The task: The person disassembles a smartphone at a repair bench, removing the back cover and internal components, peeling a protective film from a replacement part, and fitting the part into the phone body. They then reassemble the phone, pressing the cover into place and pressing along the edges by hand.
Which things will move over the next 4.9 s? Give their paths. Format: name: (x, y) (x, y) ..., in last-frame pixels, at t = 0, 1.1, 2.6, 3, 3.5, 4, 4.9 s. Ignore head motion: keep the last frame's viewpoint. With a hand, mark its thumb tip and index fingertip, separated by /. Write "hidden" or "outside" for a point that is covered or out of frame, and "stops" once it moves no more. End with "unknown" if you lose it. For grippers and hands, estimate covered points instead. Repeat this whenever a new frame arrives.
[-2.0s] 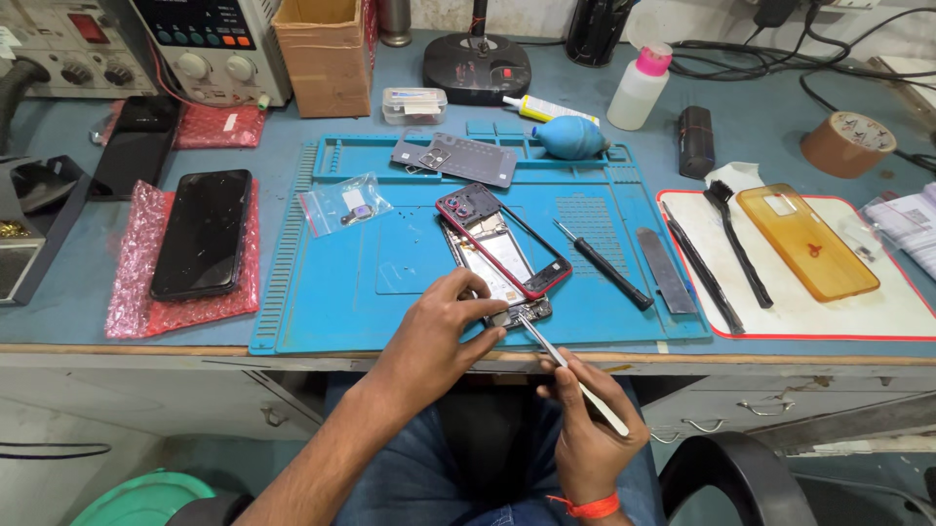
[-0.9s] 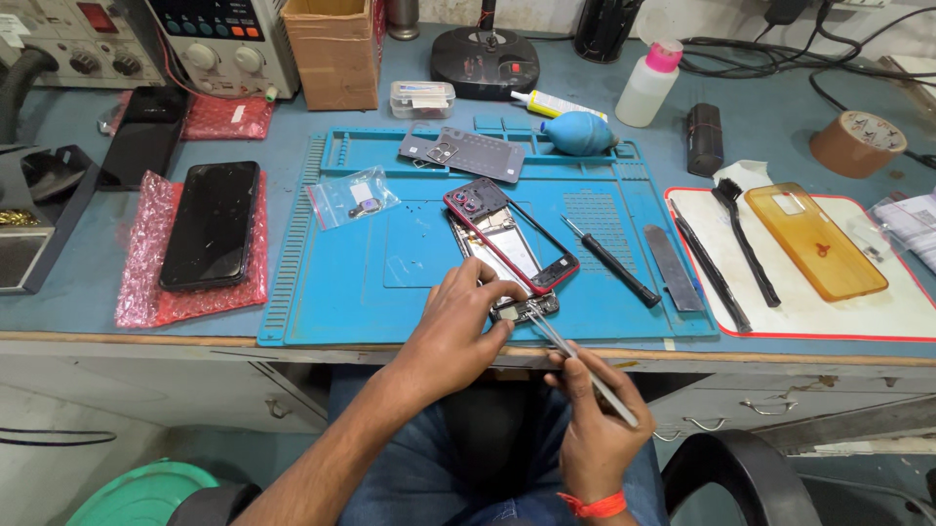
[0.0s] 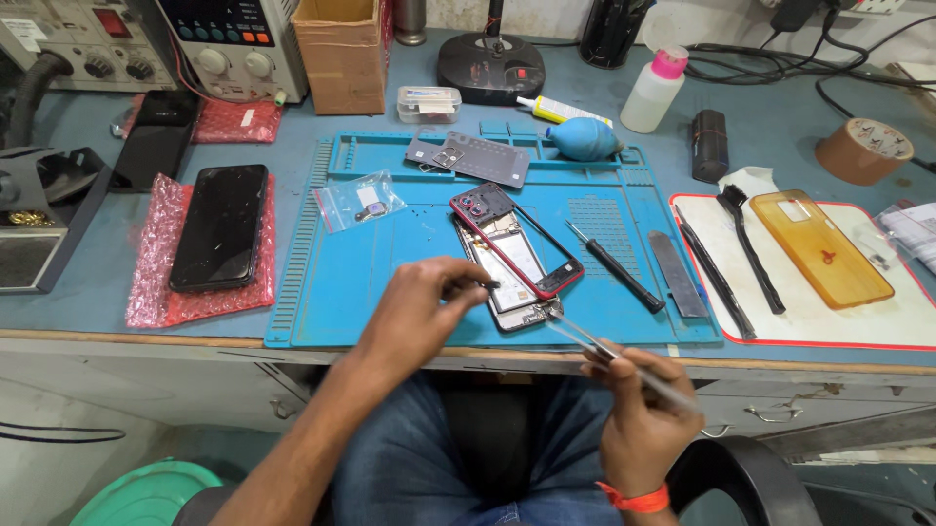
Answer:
metal tweezers: (620, 361) outside outside outside outside outside outside
small clear zip bag: (358, 200) (443, 37) (639, 1) (708, 16) (733, 20) (744, 25) outside
small black and silver speaker module: (484, 286) outside outside hidden hidden hidden hidden
small speaker module with pink sticker: (371, 212) (448, 52) outside hidden hidden hidden hidden
left hand: (482, 294)/(486, 279) (454, 40)/outside outside outside outside outside outside
right hand: (624, 361)/(627, 352) outside/(899, 183) outside outside outside outside outside

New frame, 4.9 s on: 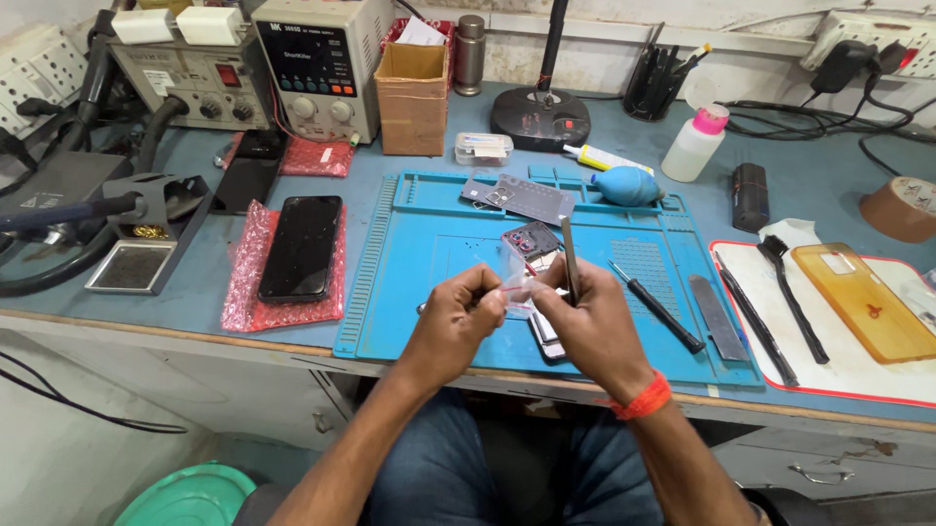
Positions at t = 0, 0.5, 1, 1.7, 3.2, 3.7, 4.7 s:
metal tweezers: (570, 260) (542, 283) (538, 270) (600, 256) (581, 277) (585, 279) (554, 259)
small clear zip bag: (518, 278) (520, 296) (480, 309) (519, 271) (525, 251) (522, 248) (481, 242)
small speaker module with pink sticker: hidden hidden hidden hidden (505, 261) (506, 265) (453, 256)
left hand: (504, 296)/(497, 314) (515, 293)/(502, 297) (473, 257)/(479, 269) (504, 276)/(489, 232) (506, 267)/(500, 239) (489, 242)/(494, 244) (446, 229)/(450, 238)
right hand: (526, 289)/(529, 298) (531, 297)/(523, 275) (502, 304)/(511, 284) (548, 281)/(545, 270) (554, 279)/(546, 281) (537, 286)/(529, 281) (507, 287)/(497, 280)

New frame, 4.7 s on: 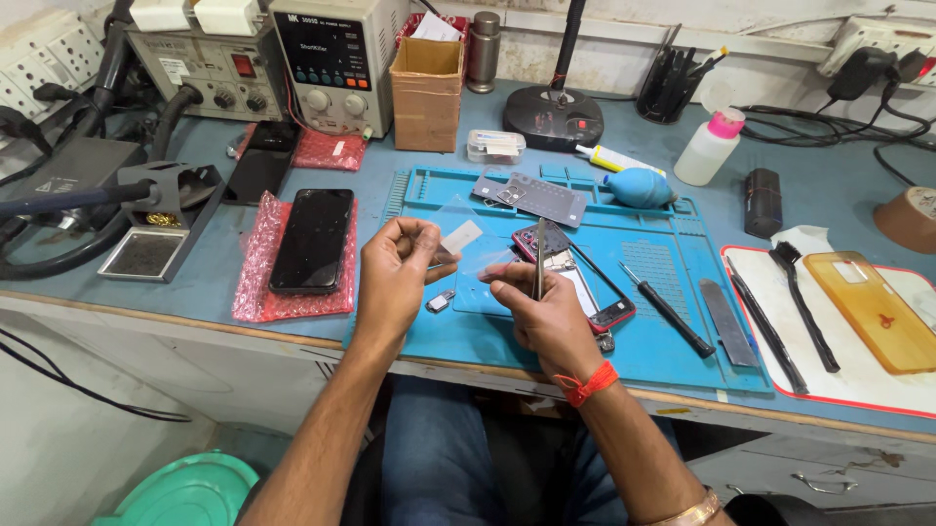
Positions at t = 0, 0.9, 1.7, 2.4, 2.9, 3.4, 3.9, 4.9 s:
metal tweezers: (540, 260) (551, 258) (554, 243) (481, 231) (460, 246) (463, 259) stops
small clear zip bag: (468, 241) (488, 226) (474, 216) (426, 257) (421, 244) (433, 258) (442, 259) (463, 261)
small black and silver speaker module: (440, 301) (440, 301) (440, 301) (440, 301) (440, 301) (459, 285) (471, 248) (474, 266)
small speaker module with pink sticker: (439, 254) (455, 239) (447, 247) (393, 250) (393, 240) hidden hidden hidden
left hand: (433, 227)/(437, 236) (448, 206)/(452, 216) (437, 213)/(438, 214) (429, 266)/(431, 237) (416, 251)/(419, 227) (426, 246)/(422, 229) (434, 249)/(430, 232) (459, 251)/(454, 242)
right hand: (493, 286)/(483, 280) (505, 282)/(493, 280) (499, 260)/(505, 267) (457, 273)/(462, 264) (469, 258)/(465, 243) (467, 293)/(468, 280) (481, 256)/(476, 248) (481, 263)/(483, 263)

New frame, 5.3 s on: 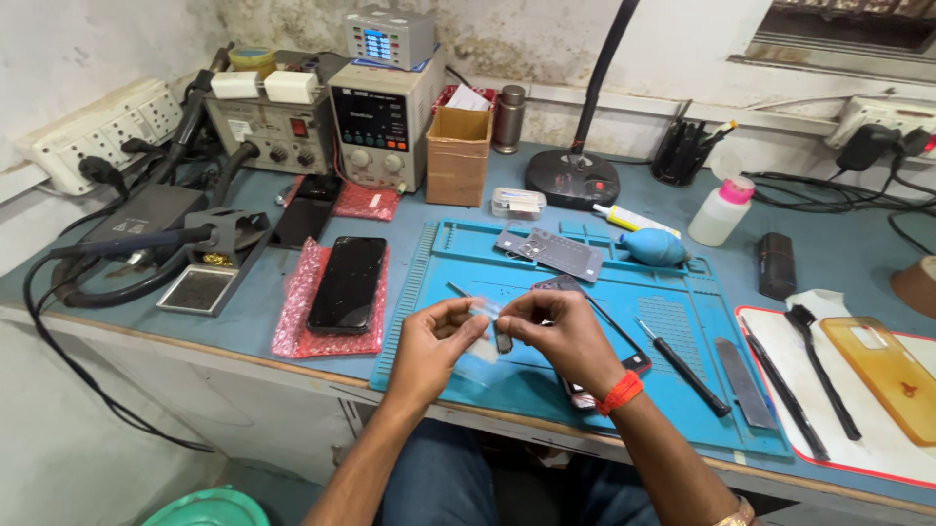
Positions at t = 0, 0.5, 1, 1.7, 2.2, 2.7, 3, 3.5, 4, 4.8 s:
small clear zip bag: (483, 342) (498, 344) (487, 349) (483, 346) (479, 345) (477, 348) (476, 348) (466, 352) stops
small black and silver speaker module: (503, 340) (516, 365) (499, 365) (493, 362) (488, 362) (486, 365) (485, 365) (476, 367) stops
left hand: (480, 319)/(483, 307) (484, 330)/(489, 327) (477, 336)/(482, 336) (471, 332)/(475, 332) (469, 330)/(473, 331) (465, 334)/(469, 334) (463, 335)/(468, 335) (455, 336)/(461, 338) stops
right hand: (501, 324)/(502, 322) (508, 326)/(512, 316) (495, 337)/(497, 324) (492, 336)/(494, 322) (487, 336)/(490, 323) (484, 340)/(485, 328) (483, 340)/(485, 330) (475, 343)/(476, 332) (476, 347)/(477, 337) (471, 350)/(472, 339)

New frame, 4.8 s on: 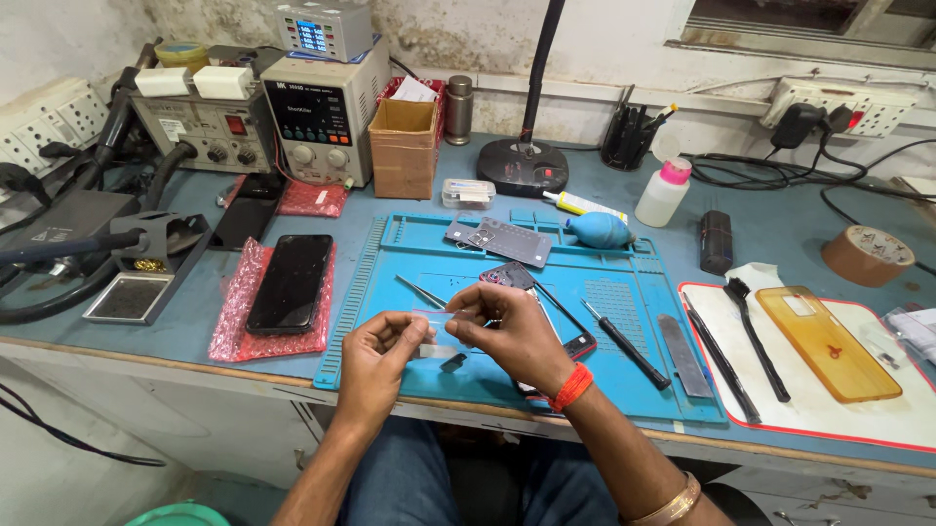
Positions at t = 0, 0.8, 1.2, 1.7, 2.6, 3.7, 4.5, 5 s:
small clear zip bag: (439, 340) (456, 342) (461, 329) (529, 338) (445, 299) (429, 304) stops
small black and silver speaker module: (453, 362) (465, 361) (471, 353) (531, 365) (451, 311) (427, 321) stops
left hand: (420, 322)/(427, 324) (437, 323)/(431, 324) (424, 342)/(418, 329) (435, 356)/(432, 350) (430, 291)/(432, 286) (423, 294)/(428, 290) (428, 292)/(433, 292) (428, 288)/(431, 289)
right hand: (449, 330)/(451, 315) (470, 322)/(470, 305) (478, 322)/(480, 307) (553, 335)/(555, 323) (463, 296)/(468, 282) (440, 298)/(446, 293) (446, 299)/(450, 286) (446, 298)/(456, 270)

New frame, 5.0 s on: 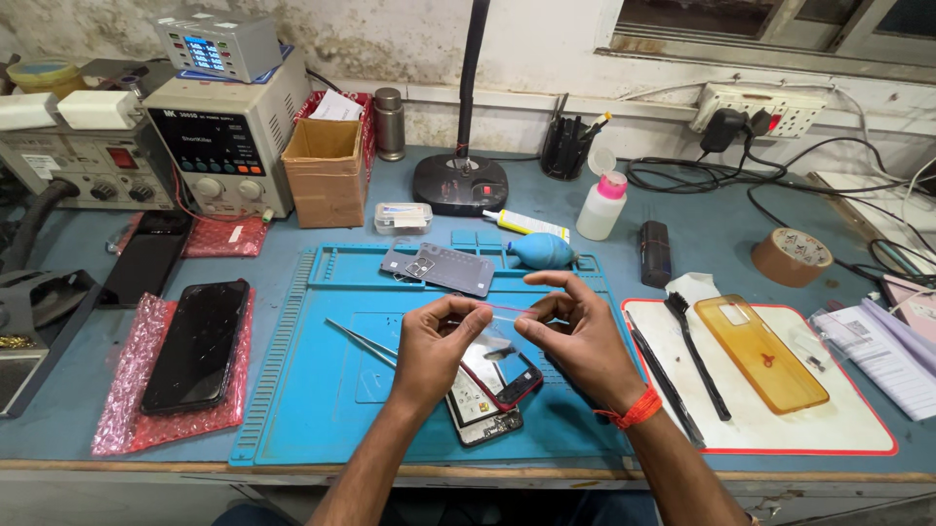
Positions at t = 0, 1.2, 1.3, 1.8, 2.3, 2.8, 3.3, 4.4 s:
small clear zip bag: (497, 335) (502, 335) (502, 338) (505, 340) (510, 340) (512, 344) (517, 349) (505, 349)
small black and silver speaker module: (499, 354) (506, 355) (506, 358) (509, 360) (515, 359) (517, 364) (520, 369) (509, 369)
left hand: (490, 314)/(490, 314) (492, 314)/(493, 316) (491, 318)/(493, 317) (494, 321)/(496, 321) (498, 325)/(498, 324) (501, 328)/(502, 328) (502, 334)/(504, 333) (492, 334)/(494, 332)
right hand: (522, 327)/(526, 285) (525, 329)/(524, 305) (524, 332)/(524, 307) (526, 333)/(525, 311) (532, 334)/(531, 309) (535, 338)/(533, 317) (536, 343)/(536, 322) (525, 342)/(524, 322)

